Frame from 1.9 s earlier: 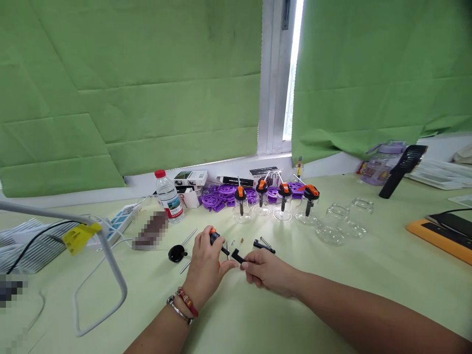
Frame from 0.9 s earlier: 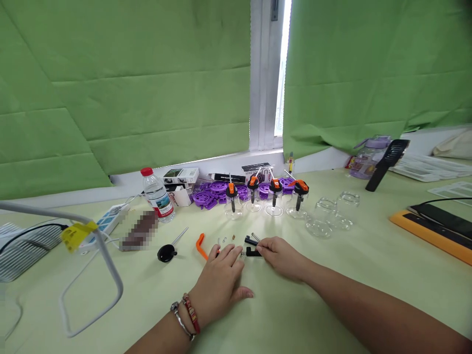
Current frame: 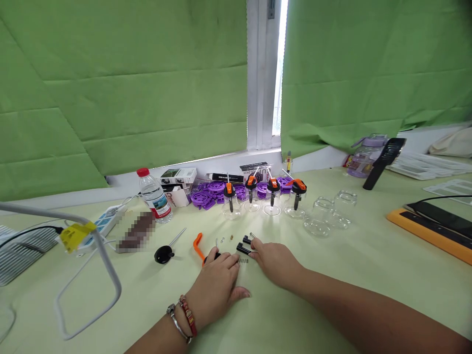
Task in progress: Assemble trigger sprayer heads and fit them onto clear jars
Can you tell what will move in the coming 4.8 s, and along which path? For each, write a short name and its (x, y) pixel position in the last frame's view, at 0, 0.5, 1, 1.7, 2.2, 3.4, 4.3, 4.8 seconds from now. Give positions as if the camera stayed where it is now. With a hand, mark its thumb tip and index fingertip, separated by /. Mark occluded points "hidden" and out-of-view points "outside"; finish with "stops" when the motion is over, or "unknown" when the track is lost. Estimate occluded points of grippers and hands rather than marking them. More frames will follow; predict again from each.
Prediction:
black sprayer cap with metal nozzle: (217, 256) (215, 254) (215, 255) (215, 256) (215, 256) (215, 256) (211, 260) (223, 270)
small metal spring: (243, 261) (242, 260) (249, 235) (244, 227) (244, 228) (256, 224) (258, 237) (257, 239)
orange trigger lever: hidden (202, 262) (203, 261) (203, 262) (203, 261) (204, 261) (210, 290) (218, 300)
left hand: (253, 294)/(245, 275) (249, 293)/(242, 272) (248, 297)/(243, 273) (248, 299)/(242, 276) (248, 298)/(241, 277) (248, 298)/(242, 277) (212, 272)/(213, 263) (219, 277)/(227, 268)
right hand: (253, 252)/(255, 253) (249, 262)/(250, 267) (253, 236)/(256, 236) (249, 233)/(247, 231) (247, 234)/(246, 233) (259, 229)/(259, 229) (256, 232)/(259, 235) (230, 277)/(242, 291)

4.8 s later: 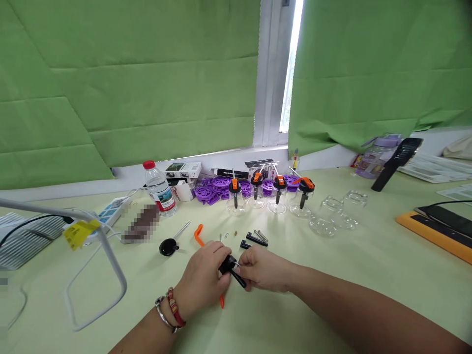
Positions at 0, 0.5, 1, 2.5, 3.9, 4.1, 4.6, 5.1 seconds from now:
black sprayer cap with metal nozzle: (228, 265) (229, 266) (231, 275) (232, 274) (235, 270) (237, 262) (248, 234) (242, 240)
orange trigger lever: (222, 294) (215, 293) (218, 287) (221, 288) (227, 286) (228, 282) (192, 241) (200, 235)
metal piston rod: hidden (229, 254) (229, 260) (225, 256) (230, 242) stops
left hand: (223, 272)/(231, 263) (227, 275)/(235, 251) (231, 255)/(233, 256) (227, 242)/(225, 245) (221, 246)/(222, 253) (234, 263)/(235, 259) (190, 232)/(189, 237) (204, 228)/(203, 235)
right hand: (235, 272)/(247, 286) (235, 272)/(247, 284) (233, 283)/(231, 275) (238, 282)/(227, 266) (242, 271)/(235, 261) (239, 264)/(234, 251) (251, 233)/(250, 229) (243, 240)/(245, 232)

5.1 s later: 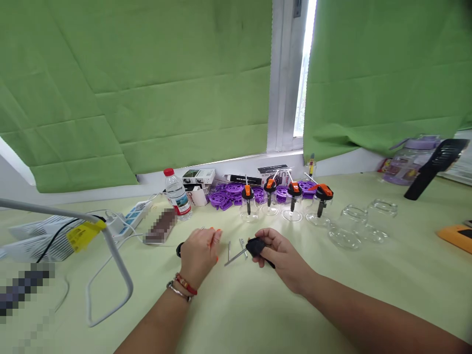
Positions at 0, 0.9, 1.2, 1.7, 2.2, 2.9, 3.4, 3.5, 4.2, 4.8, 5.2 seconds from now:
black sprayer cap with metal nozzle: (255, 247) (185, 247) (188, 253) (189, 253) (191, 254) (187, 254) stops
black sprayer head with orange trigger: (324, 193) (324, 193) (324, 193) (320, 191) (335, 169) (240, 263) (217, 242) (217, 242) (220, 239) (211, 231) (199, 230)
clear jar: (319, 214) (319, 214) (318, 214) (317, 214) (327, 198) (241, 305) (224, 297) (223, 294) (224, 291) (225, 272) (235, 237)
small brass nozzle tip: hidden hidden hidden hidden (326, 135) (249, 218) (248, 217) (248, 217) (248, 223) (248, 239) hidden
black plastic pump tube: hidden hidden hidden hidden hidden (240, 289) (223, 285) (222, 282) (223, 281) (222, 266) (230, 236)
left hand: (219, 233)/(217, 239) (189, 226)/(185, 231) (190, 225)/(188, 235) (189, 228)/(190, 237) (194, 227)/(194, 233) (256, 289)/(251, 253) (223, 270)/(231, 249) (222, 268)/(230, 248) (221, 263)/(231, 248) (219, 246)/(224, 234) (217, 239)/(212, 223)
right hand: (256, 247)/(258, 238) (255, 269)/(240, 256) (289, 206)/(285, 193) (317, 194)/(319, 190) (326, 171)/(335, 164) (250, 236)/(251, 232) (246, 213)/(247, 216) (245, 210)/(248, 219) (247, 219)/(248, 223) (255, 238)/(252, 240) (245, 219)/(245, 232)

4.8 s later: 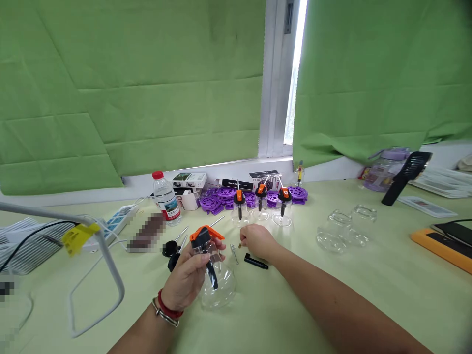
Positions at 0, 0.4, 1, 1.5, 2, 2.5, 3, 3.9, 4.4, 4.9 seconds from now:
black sprayer head with orange trigger: (201, 239) (189, 237) (197, 253) (203, 264) (222, 277) (214, 266) (215, 267) (221, 260) (227, 250) (231, 250)
clear jar: (216, 282) (226, 244) (229, 249) (238, 265) (258, 277) (370, 276) (333, 232) (324, 228) stops
clear jar: (334, 232) (334, 232) (334, 232) (334, 232) (334, 232) (334, 232) (315, 213) (310, 209) stops
black plastic pump tube: (212, 275) (222, 243) (226, 248) (234, 262) (249, 274) (240, 259) (242, 262) (240, 258) (243, 270) (246, 287)
left hand: (210, 254)/(215, 242) (208, 246)/(203, 230) (199, 230)/(201, 249) (207, 237)/(213, 257) (226, 248)/(225, 270) (214, 238)/(216, 258) (216, 240)/(215, 260) (226, 250)/(225, 244) (252, 291)/(223, 235) (254, 295)/(227, 237)
right hand: (246, 244)/(244, 246) (237, 226)/(236, 239) (242, 262)/(226, 229) (253, 295)/(237, 272) (271, 302)/(253, 303) (352, 272)/(364, 249) (325, 242)/(338, 231) (244, 257)/(244, 266) (242, 265)/(239, 279) (241, 266)/(235, 285)

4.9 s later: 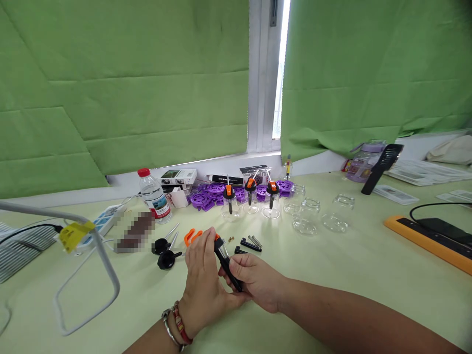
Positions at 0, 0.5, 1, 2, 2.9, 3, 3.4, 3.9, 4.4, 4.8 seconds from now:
black sprayer head with orange trigger: (218, 243) (215, 242) (215, 243) (214, 242) (214, 241) (215, 241) (215, 241) (214, 242) (204, 241) (202, 241)
black plastic pump tube: (234, 277) (227, 270) (224, 265) (224, 261) (223, 262) (224, 262) (224, 263) (222, 260) (220, 270) (217, 271)
left hand: (243, 285)/(214, 231) (234, 275)/(219, 231) (227, 269)/(219, 232) (222, 266)/(216, 234) (223, 266)/(216, 233) (223, 266)/(216, 233) (223, 265)/(218, 234) (228, 266)/(216, 233) (226, 280)/(216, 237) (224, 282)/(215, 240)
right hand: (229, 258)/(224, 276) (226, 258)/(223, 268) (232, 272)/(221, 270) (227, 275)/(219, 261) (227, 275)/(219, 261) (227, 275)/(219, 262) (226, 275)/(219, 258) (229, 269)/(223, 253) (240, 271)/(239, 276) (230, 254)/(230, 256)

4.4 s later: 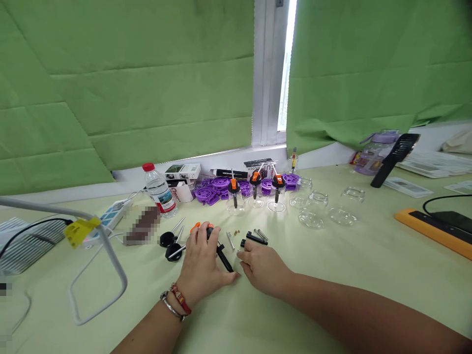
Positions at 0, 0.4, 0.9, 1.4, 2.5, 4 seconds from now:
black sprayer head with orange trigger: (210, 234) (208, 234) (204, 234) (204, 235) (219, 250) (209, 253)
black plastic pump tube: (226, 263) (223, 264) (217, 265) (217, 265) (252, 254) (248, 253)
left hand: (233, 272)/(222, 231) (231, 274)/(221, 233) (226, 276)/(217, 243) (228, 280)/(217, 247) (237, 273)/(229, 261) (233, 256)/(243, 259)
right hand: (246, 263)/(245, 269) (236, 247)/(236, 249) (237, 249)/(235, 255) (238, 250)/(233, 248) (257, 256)/(255, 263) (247, 258)/(246, 262)

